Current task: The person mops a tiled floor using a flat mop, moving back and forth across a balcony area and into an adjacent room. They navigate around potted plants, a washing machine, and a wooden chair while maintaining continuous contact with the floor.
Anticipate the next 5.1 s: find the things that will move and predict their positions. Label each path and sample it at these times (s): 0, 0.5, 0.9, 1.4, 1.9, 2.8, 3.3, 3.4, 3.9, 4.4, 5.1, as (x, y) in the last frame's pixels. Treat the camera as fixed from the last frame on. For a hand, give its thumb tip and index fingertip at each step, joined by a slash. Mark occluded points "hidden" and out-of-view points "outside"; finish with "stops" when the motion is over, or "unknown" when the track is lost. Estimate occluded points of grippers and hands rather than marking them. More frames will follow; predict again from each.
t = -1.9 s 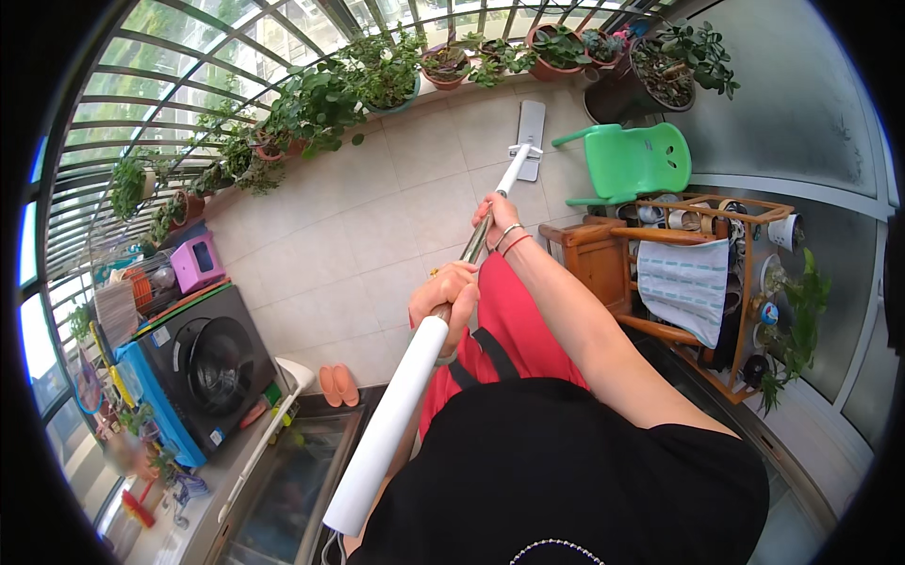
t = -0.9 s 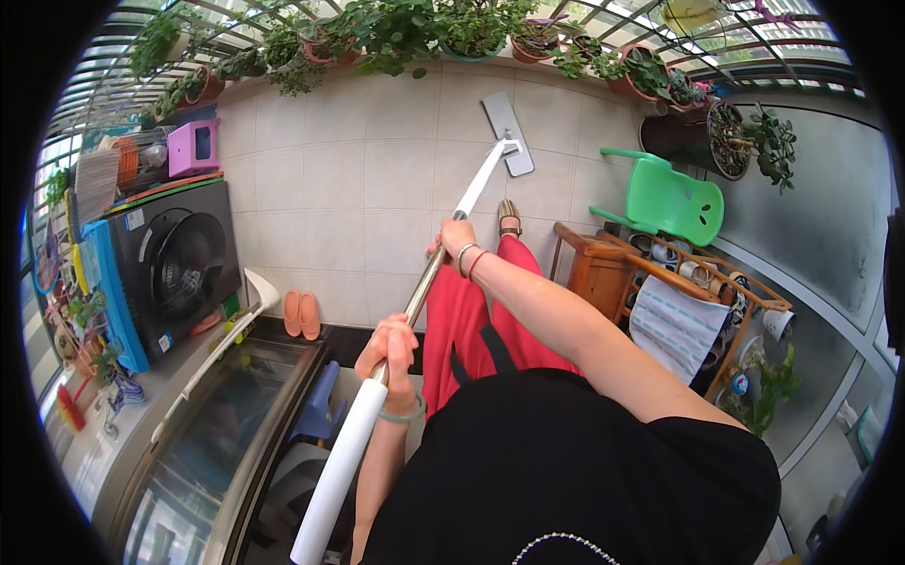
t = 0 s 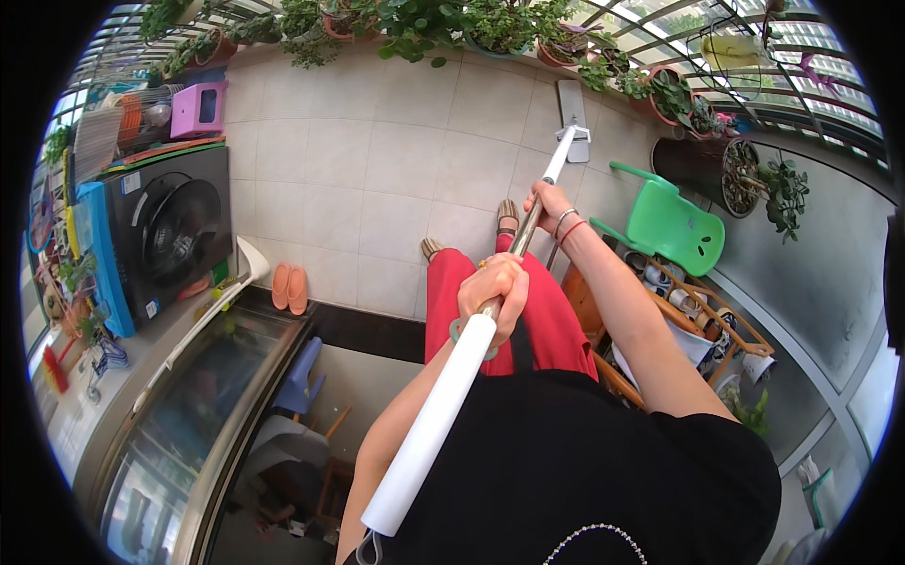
white flat mop with metal pole: (527, 229) (389, 309) (330, 351) (393, 303) (608, 182) (342, 257) (474, 203) (525, 190) (470, 219) (368, 285) (517, 214)
left hand: (519, 273)/(513, 296) (334, 383)/(344, 400) (297, 430)/(313, 444) (364, 493)/(377, 455) (659, 255)/(632, 261) (299, 357)/(284, 385) (446, 276)/(422, 299) (521, 251)/(505, 269) (445, 299)/(420, 318) (372, 402)/(340, 417) (507, 282)/(483, 294)
right hand: (530, 185)/(531, 189) (404, 262)/(405, 266) (345, 291)/(349, 302) (390, 275)/(393, 266) (584, 164)/(591, 160) (347, 242)/(360, 240) (474, 195)/(478, 194) (519, 175)/(525, 178) (471, 196)/(475, 196) (370, 260)/(381, 260) (517, 185)/(524, 189)

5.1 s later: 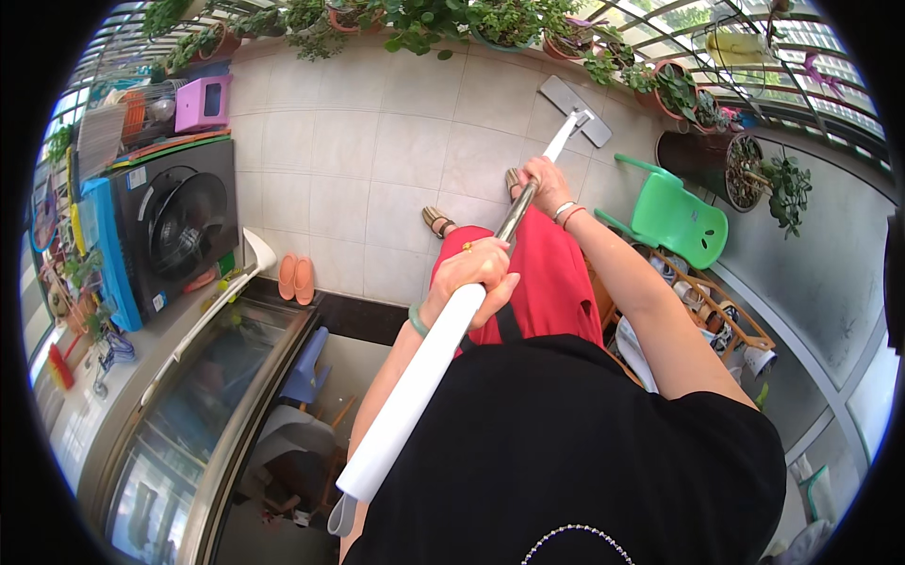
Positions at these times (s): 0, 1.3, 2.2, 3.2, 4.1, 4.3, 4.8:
white flat mop with metal pole: (520, 206) (560, 234) (448, 312) (450, 292) (573, 273) (551, 286) (421, 324)
left hand: (512, 273)/(490, 285) (566, 304)/(546, 319) (447, 428)/(422, 432) (432, 404)/(416, 421) (578, 357)/(563, 366) (542, 373)/(522, 379) (398, 419)/(375, 432)
right hand: (520, 178)/(526, 181) (550, 196)/(560, 201) (448, 284)/(449, 286) (436, 263)/(438, 262) (559, 237)/(564, 241) (543, 248)/(549, 253) (423, 280)/(429, 283)

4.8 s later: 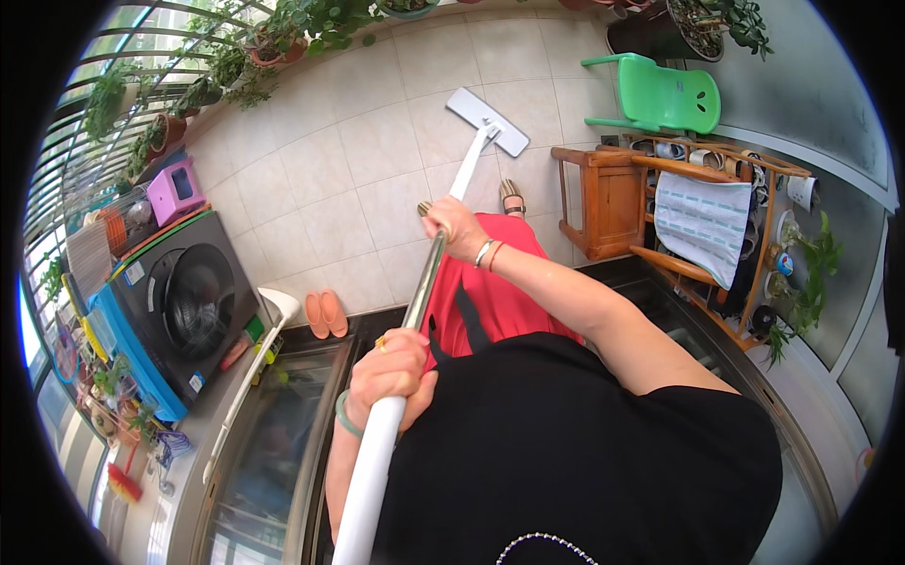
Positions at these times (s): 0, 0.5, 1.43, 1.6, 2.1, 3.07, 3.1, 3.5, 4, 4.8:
white flat mop with metal pole: (433, 261) (408, 294) (366, 309) (358, 304) (433, 178) (222, 198) (222, 197) (295, 288) (348, 327) (355, 328)
left hand: (433, 369)/(406, 392) (456, 414)/(424, 432) (373, 426)/(340, 444) (374, 421)/(340, 433) (454, 296)/(408, 293) (171, 257)/(165, 276) (172, 259)/(167, 278) (276, 374)/(284, 388) (345, 422)/(355, 432) (355, 434)/(365, 445)
right hand: (428, 230)/(435, 231) (391, 264)/(402, 262) (362, 271)/(377, 271) (356, 271)/(374, 268) (438, 150)/(450, 147) (261, 181)/(263, 178) (259, 183)/(261, 180) (321, 259)/(323, 256) (370, 294)/(370, 289) (379, 300)/(380, 297)

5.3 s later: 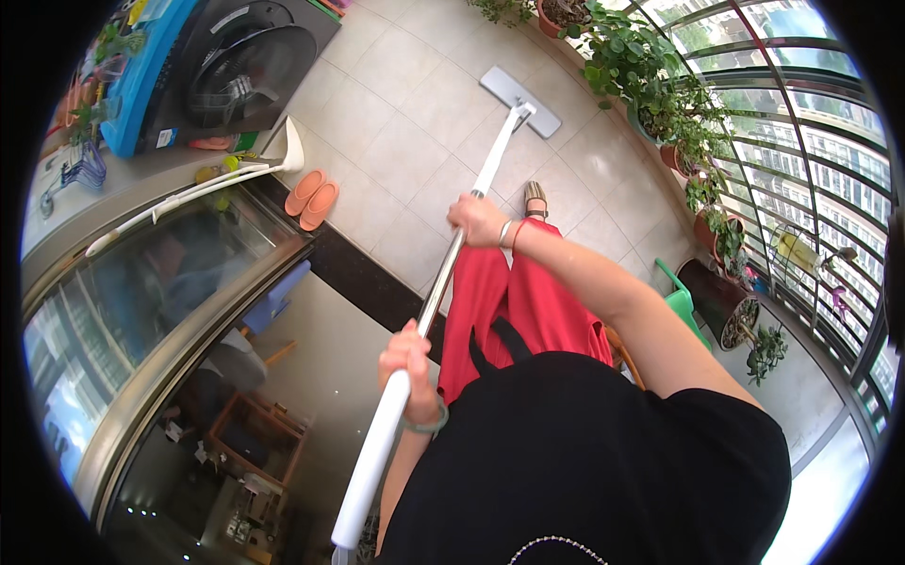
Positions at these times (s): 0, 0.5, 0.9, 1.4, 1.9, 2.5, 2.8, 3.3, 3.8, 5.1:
white flat mop with metal pole: (450, 258) (462, 260) (447, 283) (478, 324) (685, 278) (494, 267) (414, 310) (514, 198) (432, 58) (365, 46)
left hand: (418, 347)/(414, 361) (438, 353)/(432, 368) (414, 374)/(413, 389) (470, 447)/(456, 452) (721, 344)/(717, 345) (488, 364)/(480, 389) (417, 412)/(412, 435) (515, 275)/(495, 295) (362, 48)/(341, 58) (320, 20)/(305, 30)
right hand: (459, 229)/(461, 229) (468, 234)/(468, 232) (454, 253)/(456, 251) (469, 294)/(471, 293) (656, 247)/(659, 254) (477, 235)/(480, 236) (412, 276)/(414, 273) (507, 168)/(517, 170) (448, 74)/(450, 78) (379, 82)/(382, 81)

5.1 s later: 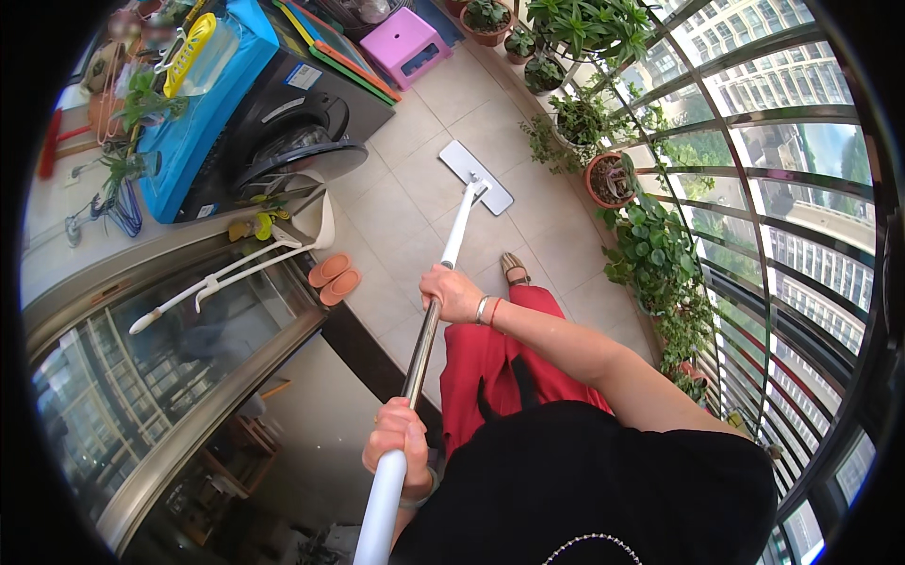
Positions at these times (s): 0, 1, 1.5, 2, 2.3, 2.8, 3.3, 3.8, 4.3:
white flat mop with metal pole: (428, 326) (384, 129) (340, 282) (377, 205) (336, 197) (329, 356) (369, 259) (305, 296) (302, 405)
left hand: (416, 426)/(410, 445) (341, 160)/(329, 171) (276, 364)/(272, 379) (336, 263)/(327, 279) (275, 249)/(270, 264) (277, 428)/(281, 445) (326, 343)/(316, 356) (254, 358)/(255, 370) (258, 463)/(263, 473)
right hand: (430, 300)/(432, 301) (401, 116)/(412, 119) (359, 271)/(366, 269) (396, 187)/(401, 186) (366, 183)/(367, 182) (354, 334)/(358, 333) (397, 227)/(400, 227) (335, 269)/(336, 269) (328, 386)/(332, 383)

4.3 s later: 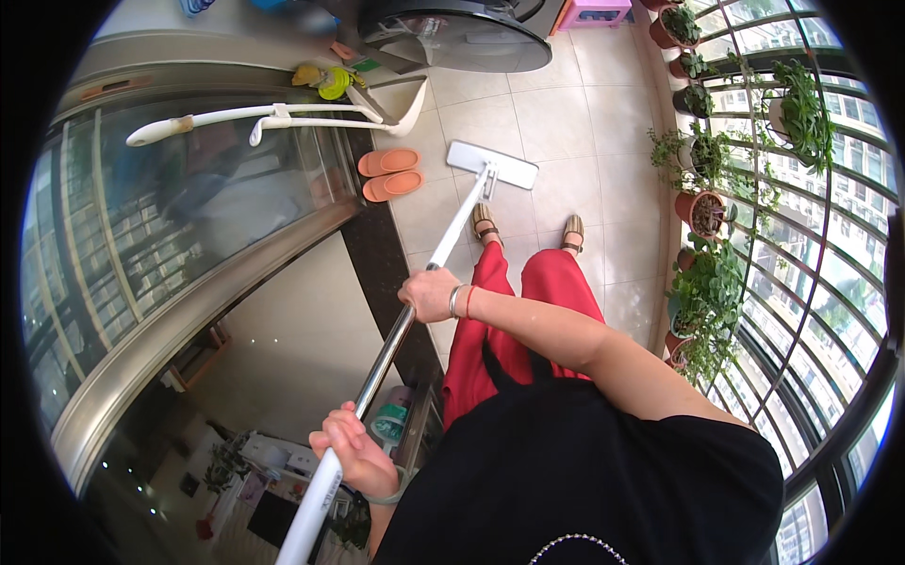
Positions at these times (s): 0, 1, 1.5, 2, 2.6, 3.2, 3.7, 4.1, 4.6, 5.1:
white flat mop with metal pole: (397, 332) (509, 241) (462, 325) (536, 200) (451, 323) (468, 245) (457, 292) (562, 181) (430, 312) (600, 154)
left hand: (331, 424)/(340, 442) (466, 316)/(457, 331) (430, 425)/(420, 445) (509, 259)/(499, 272) (418, 426)/(409, 440) (421, 323)/(412, 336) (408, 388)/(400, 403) (539, 234)/(531, 249) (370, 411)/(367, 423) (591, 191)/(588, 212)
right hand: (414, 308)/(418, 306) (514, 219)/(513, 216) (468, 298)/(472, 294) (544, 176)/(546, 177) (460, 295)/(462, 294) (482, 218)/(483, 217) (468, 264)/(472, 263) (560, 160)/(561, 161) (440, 296)/(444, 293) (588, 137)/(585, 139)

